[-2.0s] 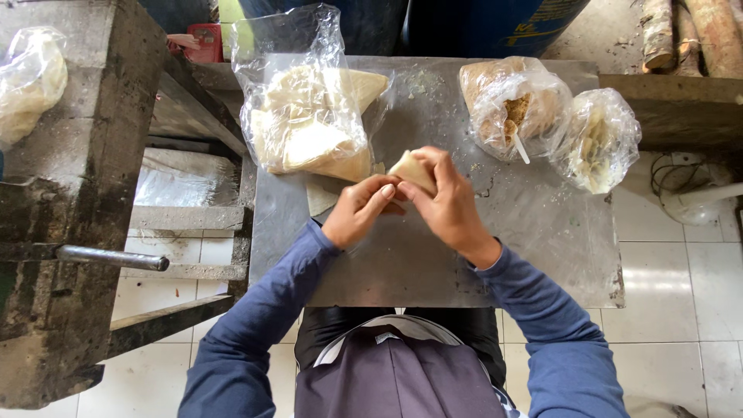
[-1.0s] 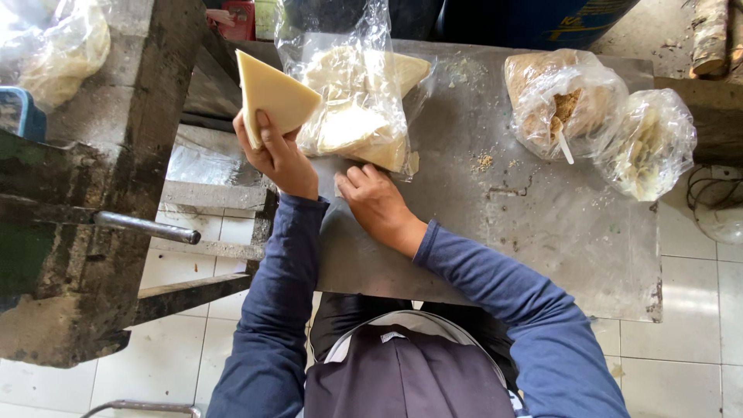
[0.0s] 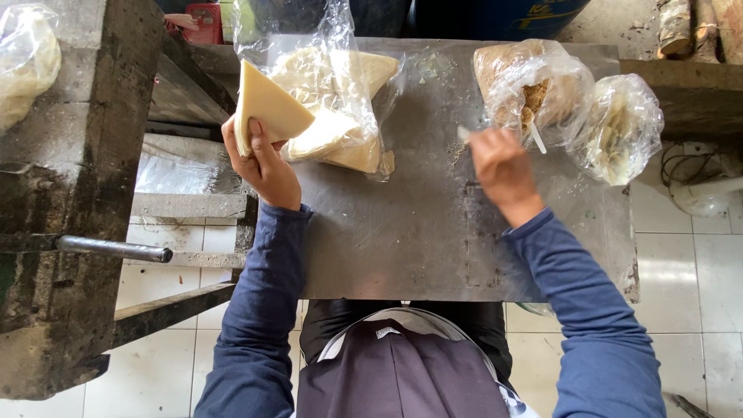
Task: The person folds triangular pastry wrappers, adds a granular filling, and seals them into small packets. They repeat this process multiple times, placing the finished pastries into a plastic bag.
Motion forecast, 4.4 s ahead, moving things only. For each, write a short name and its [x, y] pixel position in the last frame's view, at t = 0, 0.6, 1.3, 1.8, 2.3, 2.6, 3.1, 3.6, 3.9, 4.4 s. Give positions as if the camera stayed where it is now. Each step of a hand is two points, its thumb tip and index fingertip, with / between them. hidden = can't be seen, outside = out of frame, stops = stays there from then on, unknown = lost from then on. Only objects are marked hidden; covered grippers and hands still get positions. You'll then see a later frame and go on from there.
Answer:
stack of triangular pastry wrappers: [269, 110] [276, 113] [286, 115] [301, 116] [318, 123] [333, 126] [344, 131] [334, 127] [301, 116] [338, 138]
small thin pale scrap: [464, 135] [483, 139] [487, 135] [473, 142] [453, 140] [480, 126] [465, 128] [453, 165] [485, 175] [573, 323]
left hand: [251, 124]/[252, 113] [258, 124]/[258, 114] [271, 128]/[273, 121] [282, 131]/[283, 123] [302, 137]/[301, 128] [316, 139]/[313, 128] [327, 143]/[323, 131] [318, 138]/[320, 128] [282, 129]/[283, 122] [319, 149]/[321, 136]
right hand: [467, 141]/[467, 135] [487, 142]/[493, 141] [493, 138]/[493, 138] [487, 148]/[490, 149] [460, 145]/[463, 143] [487, 134]/[489, 133] [474, 135]/[477, 132] [460, 167]/[463, 163] [498, 189]/[503, 183] [576, 323]/[582, 322]

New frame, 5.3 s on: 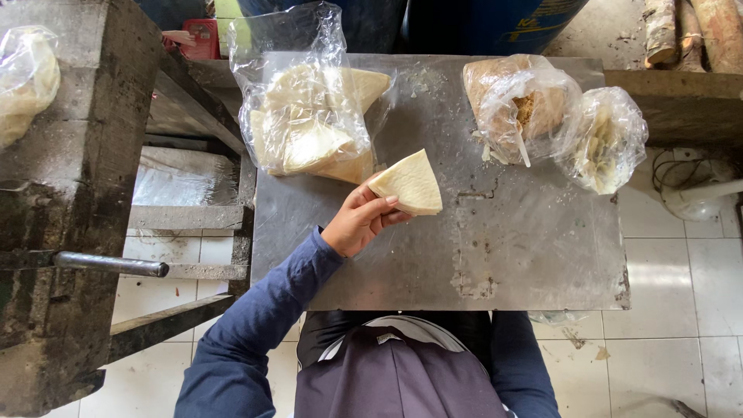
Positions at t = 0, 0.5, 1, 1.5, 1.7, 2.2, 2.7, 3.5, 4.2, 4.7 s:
stack of triangular pastry wrappers: [410, 185] [405, 184] [441, 170] [425, 140] [410, 135] [408, 145] [408, 156] [413, 167] stops
single triangular pastry wrapper: hidden hidden hidden hidden hidden [407, 151] [418, 152] [418, 75] [417, 98] [421, 107]
left hand: [392, 198]/[402, 175] [390, 192]/[400, 179] [427, 182]/[431, 168] [401, 172]/[411, 152] [384, 153]/[393, 141] [381, 157]/[395, 147] [400, 161]/[401, 151] [401, 167]/[401, 159] [403, 168]/[405, 161] [396, 173]/[405, 155]
right hand: [474, 264]/[477, 255] [576, 331]/[578, 329] [458, 186]/[448, 173] [413, 165]/[426, 139] [409, 171]/[410, 141] [418, 164]/[421, 151] [430, 155]/[427, 155] [424, 82]/[424, 78] [419, 118]/[415, 110] [437, 155]/[437, 138]

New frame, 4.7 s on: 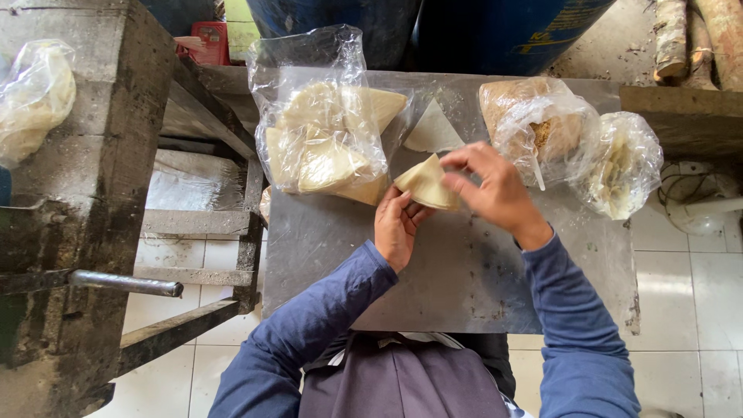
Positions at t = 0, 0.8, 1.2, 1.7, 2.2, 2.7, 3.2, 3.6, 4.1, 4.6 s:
single triangular pastry wrapper: hidden hidden [432, 186] [471, 102] [426, 126] [428, 128] [431, 135] stops
right hand: [448, 180]/[448, 162] [435, 194]/[436, 180] [440, 185]/[442, 180] [484, 78]/[484, 78] [431, 140]/[428, 134] [431, 150]/[426, 140] [448, 172]/[446, 158] [432, 197]/[433, 177] [430, 202]/[434, 183] [484, 118]/[481, 114]

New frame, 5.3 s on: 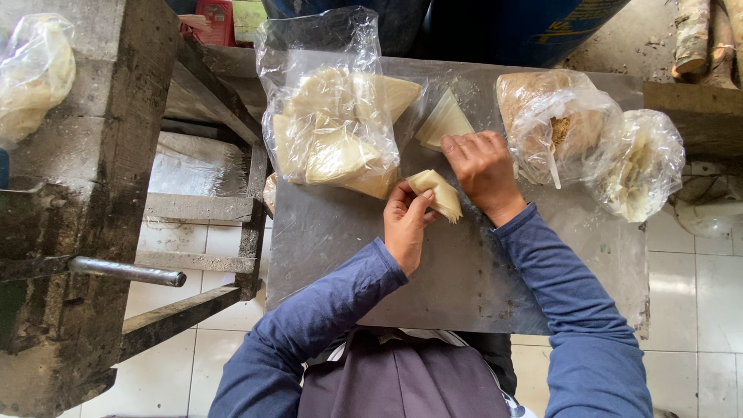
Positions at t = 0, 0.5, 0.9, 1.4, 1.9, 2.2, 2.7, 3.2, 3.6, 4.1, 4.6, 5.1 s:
stack of triangular pastry wrappers: [437, 193] [437, 193] [436, 194] [438, 186] [434, 186] [438, 194] [436, 197] [438, 199] [438, 203] [440, 207] stops
single triangular pastry wrapper: [446, 128] [449, 132] [448, 133] [453, 143] [453, 143] [453, 143] [453, 143] [453, 143] [453, 143] [453, 143] hidden hidden
single triangular pastry wrapper: hidden hidden hidden hidden hidden hidden hidden [454, 186] [453, 182] [493, 107] [451, 141] [451, 152]
right hand: [452, 148]/[446, 137] [447, 164]/[443, 147] [447, 162]/[442, 146] [449, 207]/[454, 182] [452, 199]/[454, 182] [455, 195]/[452, 190] [454, 196]/[453, 198] [465, 180]/[460, 180] [461, 187]/[458, 181] [492, 107]/[495, 104] [449, 167]/[443, 155] [450, 164]/[444, 151]

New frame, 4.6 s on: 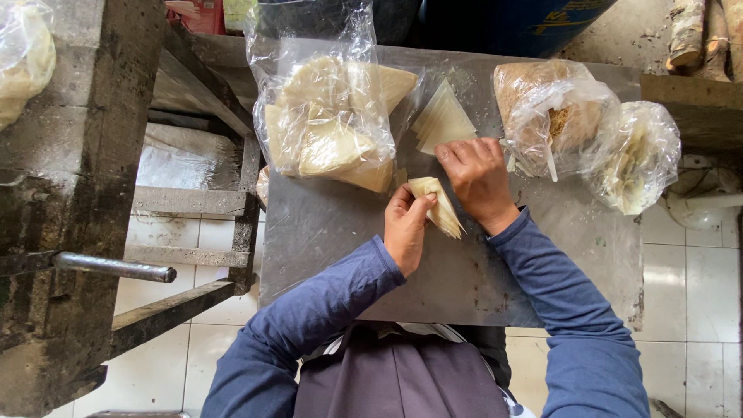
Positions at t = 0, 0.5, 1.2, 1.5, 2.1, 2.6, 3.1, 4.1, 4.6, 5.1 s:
single triangular pastry wrapper: hidden hidden [482, 161] [502, 120] [445, 142] [444, 144] [449, 154] [449, 154] hidden hidden
single triangular pastry wrapper: hidden hidden hidden hidden hidden hidden hidden [509, 153] [446, 159] [451, 159]
right hand: [444, 159]/[438, 147] [445, 155]/[439, 142] [498, 147]/[494, 143] [521, 98]/[519, 94] [448, 163]/[445, 151] [442, 175]/[439, 160] [450, 201]/[454, 177] [528, 141]/[522, 136] [459, 172]/[454, 161] [448, 192]/[444, 177]

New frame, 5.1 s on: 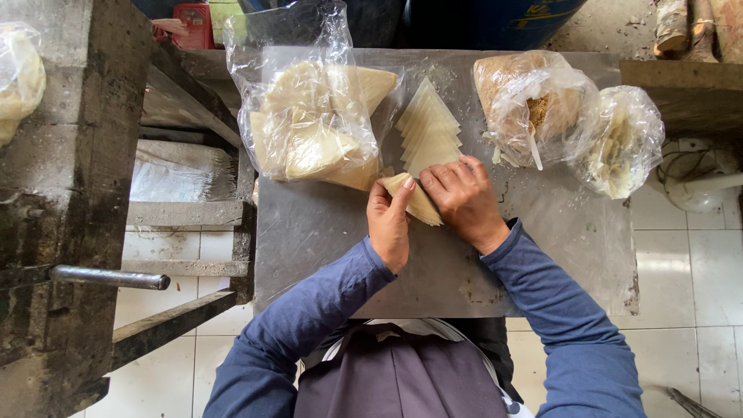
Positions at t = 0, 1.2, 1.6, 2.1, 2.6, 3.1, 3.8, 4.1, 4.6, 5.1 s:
stack of triangular pastry wrappers: [412, 197] [412, 175] [413, 177] [420, 188] [420, 199] [400, 213] stops
single triangular pastry wrapper: hidden hidden hidden [428, 172] [477, 150] [431, 169] stops
left hand: [406, 182]/[403, 181] [411, 183]/[412, 175] [413, 180]/[409, 177] [414, 180]/[408, 175] [403, 196]/[396, 193] [391, 202]/[389, 197] stops
right hand: [430, 185]/[424, 171] [429, 191]/[429, 170] [427, 191]/[429, 174] [437, 181]/[438, 175] [501, 131]/[498, 127] [440, 183]/[433, 169] [427, 204]/[417, 192] stops

